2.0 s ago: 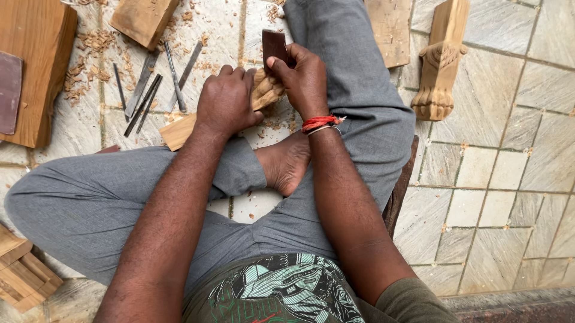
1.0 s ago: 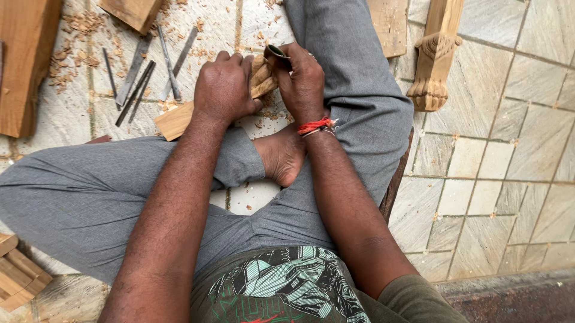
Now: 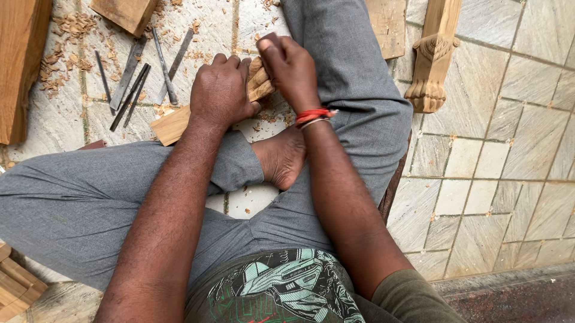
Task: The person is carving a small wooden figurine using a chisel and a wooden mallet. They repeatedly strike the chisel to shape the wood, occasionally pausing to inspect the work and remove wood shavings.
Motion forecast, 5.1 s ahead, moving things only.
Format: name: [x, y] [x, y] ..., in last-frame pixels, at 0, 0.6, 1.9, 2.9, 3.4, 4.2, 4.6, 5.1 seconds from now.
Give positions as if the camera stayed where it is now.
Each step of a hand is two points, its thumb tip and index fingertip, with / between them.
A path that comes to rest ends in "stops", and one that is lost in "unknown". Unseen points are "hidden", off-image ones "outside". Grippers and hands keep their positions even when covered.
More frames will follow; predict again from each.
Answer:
carved wooden paw-shaped leg: [253, 83] [258, 80] [262, 79] [151, 114] [139, 114] [143, 115] [142, 118] [208, 98]
small folded sandpaper: [269, 45] [265, 49] [267, 45] [248, 85] [243, 92] [252, 91] [261, 84] [262, 68]
left hand: [256, 108]/[242, 61] [257, 108]/[243, 59] [256, 106]/[246, 60] [199, 133]/[198, 107] [225, 143]/[192, 109] [224, 146]/[192, 109] [221, 146]/[191, 112] [243, 106]/[195, 88]
right hand: [266, 43]/[273, 50] [271, 37]/[273, 38] [275, 36]/[275, 31] [255, 79]/[252, 77] [237, 95]/[243, 94] [243, 96]/[246, 91] [256, 88]/[260, 82] [267, 70]/[274, 51]

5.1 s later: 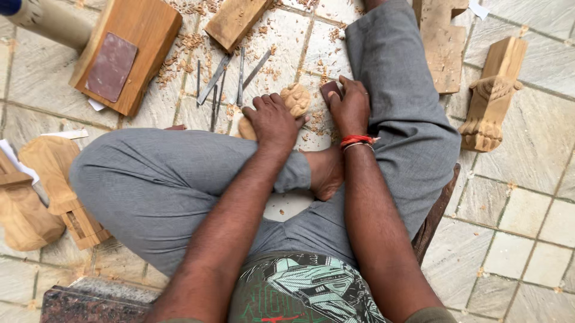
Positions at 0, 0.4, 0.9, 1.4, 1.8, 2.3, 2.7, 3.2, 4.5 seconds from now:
small folded sandpaper: [330, 92] [343, 95] stops
thin dark chisel: [214, 106] [214, 106] [214, 106] [237, 74] [279, 66] [286, 76] [302, 94] [298, 100] [296, 99]
dark wooden mallet stick: [436, 214] [436, 214] [436, 214] [436, 214] [436, 214] [445, 195] [479, 153] [320, 162] [301, 130]
left hand: [307, 122]/[270, 101] [214, 96]/[210, 100] [222, 100]/[207, 99] [235, 60]/[231, 64] [284, 79]/[279, 77] [289, 95]/[286, 93] [288, 103]/[307, 100] [290, 104]/[301, 103] [288, 104]/[300, 102]
right hand: [333, 94]/[343, 78] [346, 85]/[351, 74] [343, 84]/[345, 74] [351, 84]/[353, 73] [451, 182]/[459, 173] [424, 224]/[428, 228] [459, 204]/[470, 212] [345, 212]/[355, 180] [332, 173]/[333, 154]

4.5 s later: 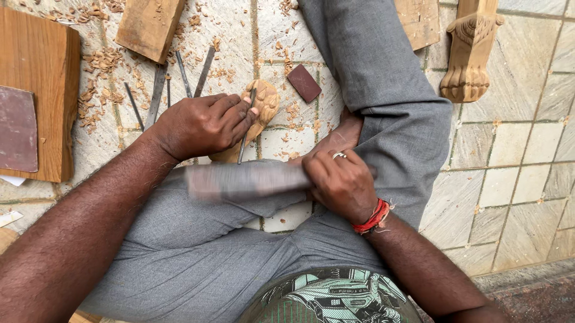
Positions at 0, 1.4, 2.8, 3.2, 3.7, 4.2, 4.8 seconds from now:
thin dark chisel: [247, 124] [247, 120] [241, 112] [227, 93] [198, 67] [168, 88] [156, 113]
dark wooden mallet stick: [265, 178] [265, 174] [259, 179] [253, 199] [349, 114] [454, 169] [441, 170]
left hand: [238, 114]/[252, 108] [240, 112]/[251, 104] [233, 102]/[248, 96] [232, 84]/[240, 79] [209, 76]/[188, 76] [184, 109]/[157, 109] [178, 120]/[150, 141]
right hand: [312, 180]/[308, 162] [312, 177]/[311, 161] [305, 178]/[307, 162] [305, 190]/[300, 172] [338, 162]/[355, 139] [434, 189]/[440, 183] [423, 182]/[443, 180]

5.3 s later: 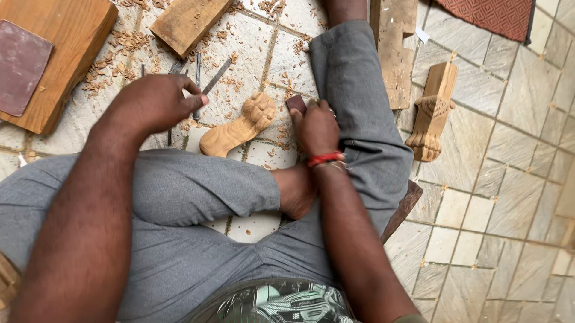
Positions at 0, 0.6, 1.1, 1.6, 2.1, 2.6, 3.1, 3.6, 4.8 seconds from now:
small folded sandpaper: [296, 106] [263, 94] [275, 84] [280, 81] [263, 99] [298, 88] [304, 95] stops
wide flat steel chisel: [176, 68] [176, 68] [176, 68] [176, 68] [176, 68] [176, 68] [176, 68] [176, 68] [214, 93]
dark wooden mallet stick: [402, 208] [402, 208] [402, 208] [402, 208] [402, 208] [402, 208] [402, 208] [402, 208] [420, 129]
left hand: [205, 104]/[194, 102] [213, 113]/[201, 90] [212, 113]/[203, 90] [210, 112]/[198, 95] [215, 112]/[202, 93] [156, 97]/[170, 90] [205, 98]/[184, 95] [173, 88]/[161, 85] [240, 89]/[234, 87]
right hand: [292, 113]/[308, 111] [274, 96]/[264, 94] [285, 78]/[273, 82] [288, 78]/[279, 79] [269, 97]/[270, 92] [300, 88]/[295, 84] [303, 87]/[310, 71] [424, 181]/[426, 179] [383, 167]/[434, 134]

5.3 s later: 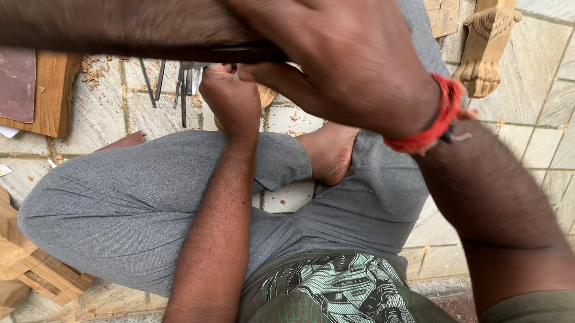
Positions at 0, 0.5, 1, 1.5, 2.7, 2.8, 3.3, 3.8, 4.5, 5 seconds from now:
wide flat steel chisel: [199, 65] hidden hidden hidden hidden hidden [198, 38] [214, 6] outside [316, 45]
dark wooden mallet stick: [180, 25] [203, 37] [222, 46] [221, 51] [243, 38] [254, 33] [508, 135] [448, 187] [457, 75] [410, 74]
left hand: [238, 61]/[239, 67] [242, 55]/[249, 73] [246, 54]/[248, 62] [248, 59]/[246, 58] [251, 57]/[246, 59] [251, 52]/[246, 58] [227, 40]/[215, 33] [235, 17]/[235, 14] outside [345, 39]/[340, 50]

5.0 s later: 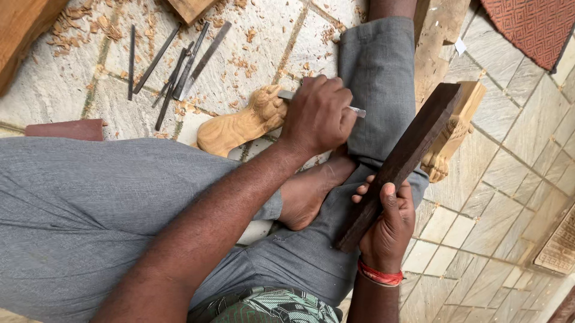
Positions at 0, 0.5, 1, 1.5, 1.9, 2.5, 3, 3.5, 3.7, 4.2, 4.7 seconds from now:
dark wooden mallet stick: [398, 166] [359, 163] [355, 170] [347, 165] [368, 167] [365, 165] [371, 161] [348, 155] [353, 155] [375, 159] [369, 158]
left hand: [345, 107]/[338, 113] [341, 109]/[334, 113] [336, 111]/[332, 114] [338, 113]/[335, 110] [335, 113]/[331, 112] [336, 107]/[329, 110] [337, 109]/[332, 108] [332, 107]/[327, 111] [337, 114]/[336, 113] [339, 107]/[337, 106] [346, 113]/[340, 111]
right hand: [391, 185]/[386, 174] [342, 179]/[364, 159] [338, 184]/[370, 163] [326, 187]/[363, 163] [346, 186]/[382, 166] [341, 185]/[378, 165] [343, 185]/[383, 166] [324, 185]/[365, 161] [330, 185]/[367, 160] [342, 185]/[379, 166] [344, 183]/[379, 162]

